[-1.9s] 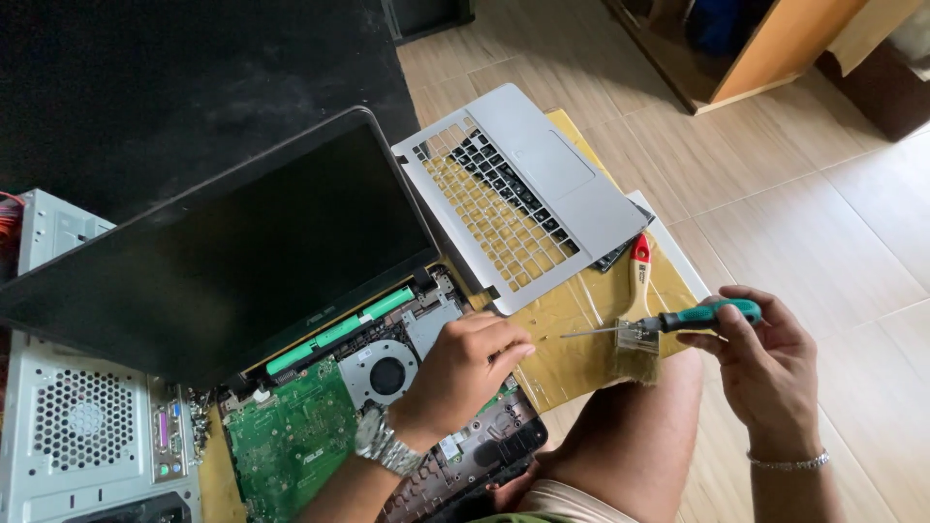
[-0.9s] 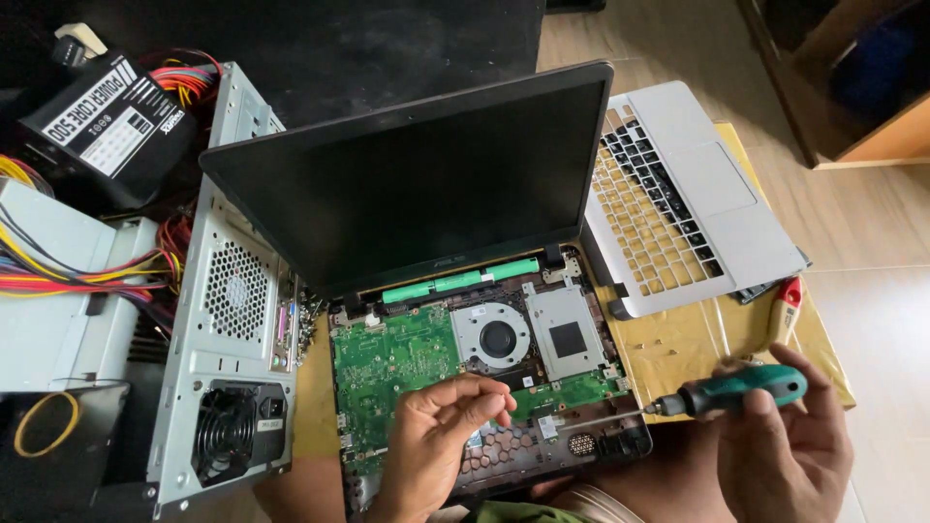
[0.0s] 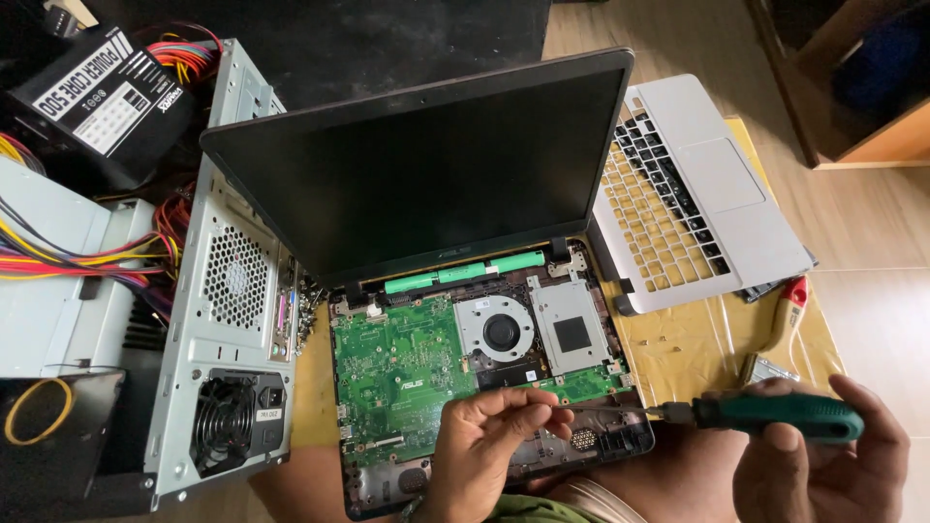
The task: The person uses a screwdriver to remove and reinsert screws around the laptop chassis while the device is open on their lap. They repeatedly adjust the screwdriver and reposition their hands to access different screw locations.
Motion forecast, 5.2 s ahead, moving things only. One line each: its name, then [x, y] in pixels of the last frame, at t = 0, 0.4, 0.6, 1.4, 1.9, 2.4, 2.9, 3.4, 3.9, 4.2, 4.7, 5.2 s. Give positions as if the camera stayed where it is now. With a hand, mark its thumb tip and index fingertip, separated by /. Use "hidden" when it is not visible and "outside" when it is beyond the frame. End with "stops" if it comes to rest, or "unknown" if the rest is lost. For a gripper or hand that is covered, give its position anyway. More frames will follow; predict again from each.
green-handled screwdriver: [721, 413] [719, 411] [718, 411] [718, 408] [791, 390] [753, 375] [735, 374] [682, 358] [663, 351] [668, 352] [677, 345] [670, 352]
left hand: [549, 411]/[561, 402] [546, 410]/[558, 401] [546, 410]/[556, 400] [580, 440]/[567, 377] [609, 432]/[601, 358] [622, 467]/[600, 359] [618, 476]/[599, 360] [618, 477]/[600, 358] [613, 477]/[597, 362] [619, 475]/[597, 359] stops
right hand: [788, 432]/[840, 383] [780, 428]/[834, 382] [781, 427]/[832, 381] [787, 406]/[799, 375] [842, 388]/[906, 359] [774, 372]/[856, 337] [745, 377]/[828, 339] [665, 366]/[715, 310] [695, 370]/[697, 293] [679, 360]/[707, 312] [688, 345]/[715, 293] [704, 371]/[701, 297]

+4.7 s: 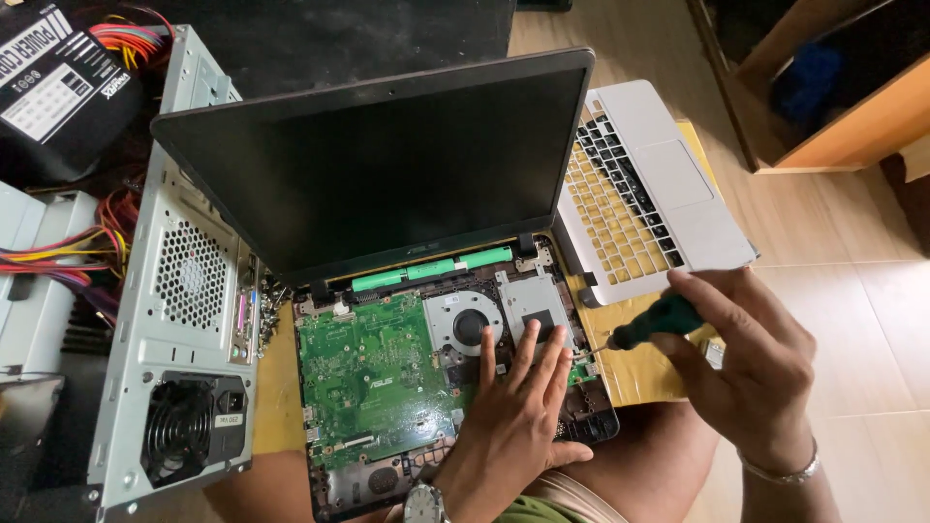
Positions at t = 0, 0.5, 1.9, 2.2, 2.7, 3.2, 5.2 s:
green-handled screwdriver: [647, 327] [642, 332] [627, 305] [648, 314] [653, 313] [652, 324] hidden
right hand: [656, 327]/[680, 277] [672, 348]/[669, 279] [669, 338]/[667, 283] [645, 335]/[690, 278] [655, 322]/[696, 270] [675, 340]/[694, 278] unknown

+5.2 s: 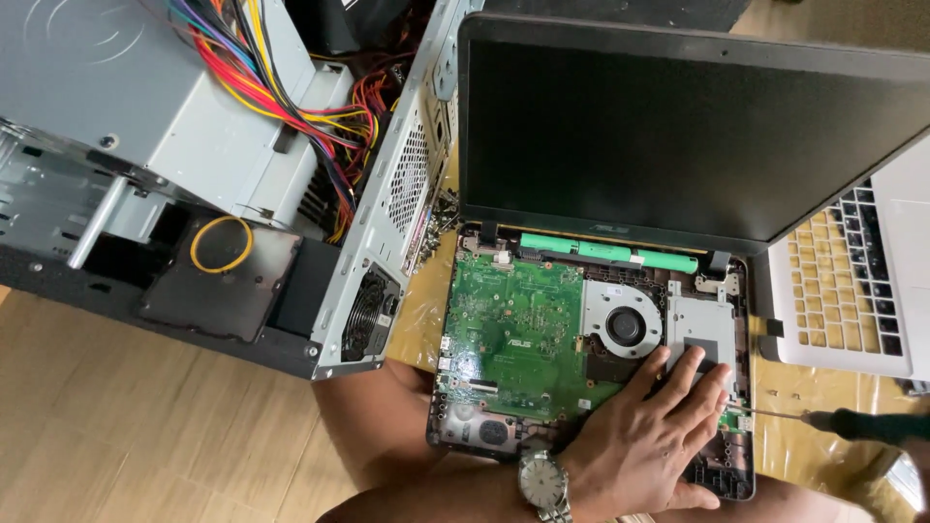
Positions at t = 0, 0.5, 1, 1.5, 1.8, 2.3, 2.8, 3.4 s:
green-handled screwdriver: hidden [854, 428] outside outside outside [913, 466] [886, 442] [884, 441]
left hand: [718, 509]/[729, 397] [718, 511]/[725, 393] [720, 506]/[741, 390] [723, 505]/[757, 391] [722, 504]/[753, 392] [722, 508]/[755, 392] [725, 510]/[749, 391] [725, 507]/[747, 389]

